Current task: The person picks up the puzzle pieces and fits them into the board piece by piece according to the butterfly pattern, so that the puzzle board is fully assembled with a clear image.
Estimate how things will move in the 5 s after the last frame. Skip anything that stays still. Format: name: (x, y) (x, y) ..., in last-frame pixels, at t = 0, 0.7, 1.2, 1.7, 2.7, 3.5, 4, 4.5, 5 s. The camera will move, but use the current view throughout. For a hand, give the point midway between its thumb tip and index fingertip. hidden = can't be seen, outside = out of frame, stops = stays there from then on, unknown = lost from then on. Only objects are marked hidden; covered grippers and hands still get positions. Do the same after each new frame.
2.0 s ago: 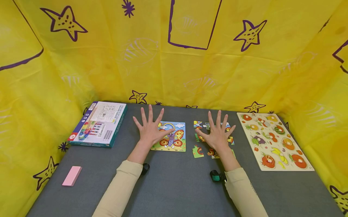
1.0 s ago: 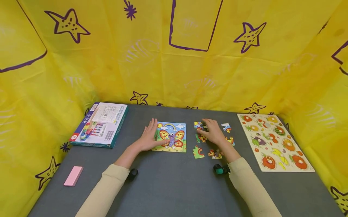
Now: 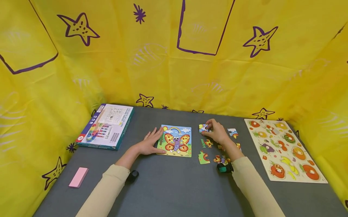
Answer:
sun corner puzzle piece: (203, 128) (170, 129) (166, 129) stops
rainbow puzzle piece: hidden (216, 132) (216, 132) (216, 132) (216, 132) (216, 132) (216, 131) (211, 129) (194, 127)
right hand: (203, 129) (175, 127) (167, 130) (167, 132) (188, 126) (216, 131) (217, 131) (212, 128) (194, 127)

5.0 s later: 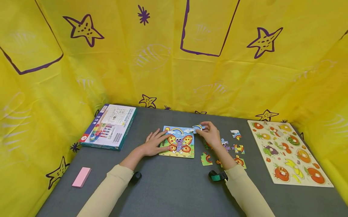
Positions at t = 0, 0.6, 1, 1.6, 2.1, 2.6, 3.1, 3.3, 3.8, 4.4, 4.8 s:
rainbow puzzle piece: (197, 128) (179, 130) stops
right hand: (197, 128) (179, 129) (177, 129) (177, 131) (177, 131) (177, 132) (177, 133) (177, 133) (181, 131) (229, 128) (236, 134)

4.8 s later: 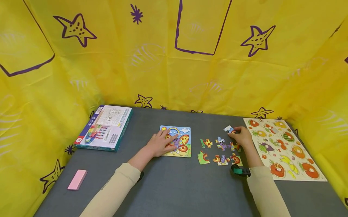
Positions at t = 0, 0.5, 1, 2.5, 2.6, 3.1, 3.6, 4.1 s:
cloud corner puzzle piece: (229, 130) (225, 130) (205, 129) (185, 131) stops
right hand: (232, 132) (229, 130) (206, 126) (184, 131) stops

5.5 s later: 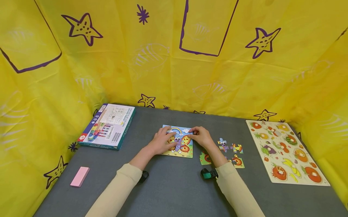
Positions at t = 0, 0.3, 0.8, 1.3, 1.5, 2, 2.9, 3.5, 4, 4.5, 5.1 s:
green and yellow wing puzzle piece: (211, 143) (211, 143) (211, 143) (208, 144) (208, 144) (203, 140) (168, 139) stops
left hand: (174, 139) (167, 138) (161, 143) (161, 144) unknown
right hand: (187, 135) (187, 134) (205, 137) (209, 146) (210, 146) (203, 144) (169, 143) (167, 141) (167, 141) (167, 141) (170, 138)

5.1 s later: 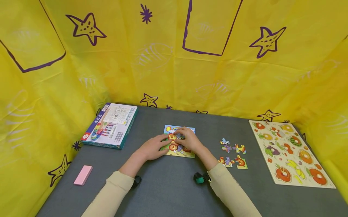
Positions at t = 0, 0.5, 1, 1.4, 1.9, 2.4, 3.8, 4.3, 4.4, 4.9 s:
purple butterfly face puzzle piece: (226, 145) (226, 145) (226, 144) (227, 143) (211, 140) (185, 141) (180, 140) stops
right hand: (172, 138) (196, 136) (223, 144) (226, 145) (212, 138) (189, 138) (180, 138) (180, 137) stops

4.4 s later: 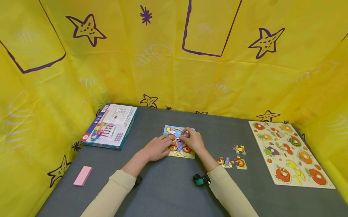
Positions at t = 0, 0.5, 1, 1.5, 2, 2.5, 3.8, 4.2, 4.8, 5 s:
yellow spotted wing puzzle piece: (239, 149) (239, 149) (239, 149) (240, 148) (222, 141) (193, 141) (188, 141) stops
right hand: (179, 137) (178, 137) (213, 138) (240, 149) (222, 139) (194, 137) (188, 139) (189, 140) (189, 143) (190, 143)

